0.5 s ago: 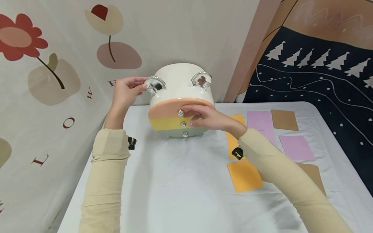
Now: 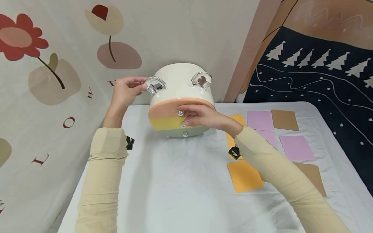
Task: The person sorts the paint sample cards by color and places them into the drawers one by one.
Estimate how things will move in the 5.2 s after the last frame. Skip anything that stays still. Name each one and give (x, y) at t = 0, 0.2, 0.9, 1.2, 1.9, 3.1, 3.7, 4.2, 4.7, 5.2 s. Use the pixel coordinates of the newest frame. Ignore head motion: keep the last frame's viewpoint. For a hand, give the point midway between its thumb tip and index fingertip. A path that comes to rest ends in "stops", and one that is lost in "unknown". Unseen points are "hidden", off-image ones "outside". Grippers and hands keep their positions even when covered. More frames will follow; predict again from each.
peach-pink drawer: (181, 109) (181, 110) (180, 128) (181, 133) stops
orange paint sample card: (245, 176) (245, 176) (245, 176) (245, 176) (245, 176) (245, 176) (245, 175) (245, 176) (247, 172) (256, 131)
right hand: (176, 118) (177, 118) (178, 147) (179, 158) (210, 147) (246, 164) (248, 166) (248, 168) (253, 160) (266, 119)

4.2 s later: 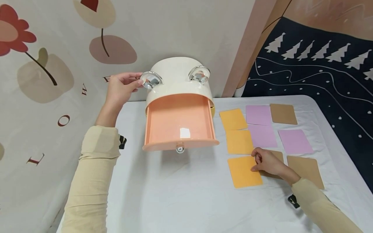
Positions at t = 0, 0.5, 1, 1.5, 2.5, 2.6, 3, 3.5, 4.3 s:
orange paint sample card: (245, 172) (247, 169) (256, 127) (210, 109) (174, 128) stops
right hand: (247, 164) (252, 156) (266, 114) (221, 93) (224, 106) (230, 110) (243, 129) (244, 135) (245, 138)

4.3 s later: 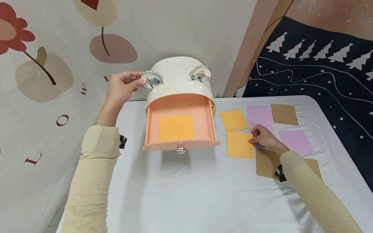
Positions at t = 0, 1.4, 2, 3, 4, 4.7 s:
orange paint sample card: (240, 145) (229, 106) (188, 120) (192, 127) stops
right hand: (246, 138) (242, 89) (200, 102) (230, 106) (243, 125) (236, 116)

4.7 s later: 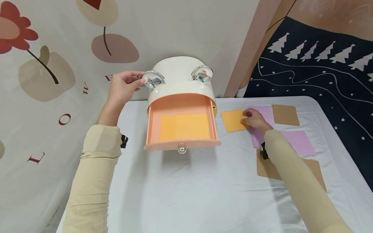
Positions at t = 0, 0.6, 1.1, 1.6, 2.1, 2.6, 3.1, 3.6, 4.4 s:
orange paint sample card: (235, 120) (234, 121) (234, 120) (237, 123) (245, 118) (238, 103) (194, 119) (188, 128) (188, 128)
right hand: (237, 117) (236, 115) (235, 117) (241, 118) (254, 109) (248, 90) (203, 103) (203, 110) (182, 160)

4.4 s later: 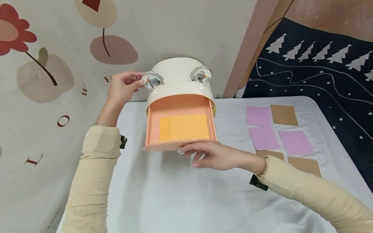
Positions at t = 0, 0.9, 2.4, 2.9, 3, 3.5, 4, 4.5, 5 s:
peach-pink drawer: (181, 130) (181, 112) (180, 104) stops
yellow drawer: hidden (176, 124) (181, 119) (181, 126) (182, 127) (182, 134) (183, 137) stops
right hand: (182, 160) (182, 121) (180, 124) (180, 138) (181, 141) (182, 159) (183, 167) (186, 170) (215, 150)

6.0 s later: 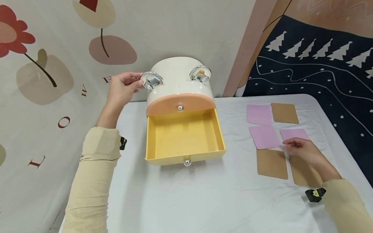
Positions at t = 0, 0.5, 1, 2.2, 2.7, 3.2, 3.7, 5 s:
brown paint sample card: (272, 164) (272, 164) (271, 164) (236, 120) (198, 133) (189, 141) stops
right hand: (281, 146) (278, 155) (278, 156) (249, 105) (207, 115) (208, 118) (247, 119) (309, 159)

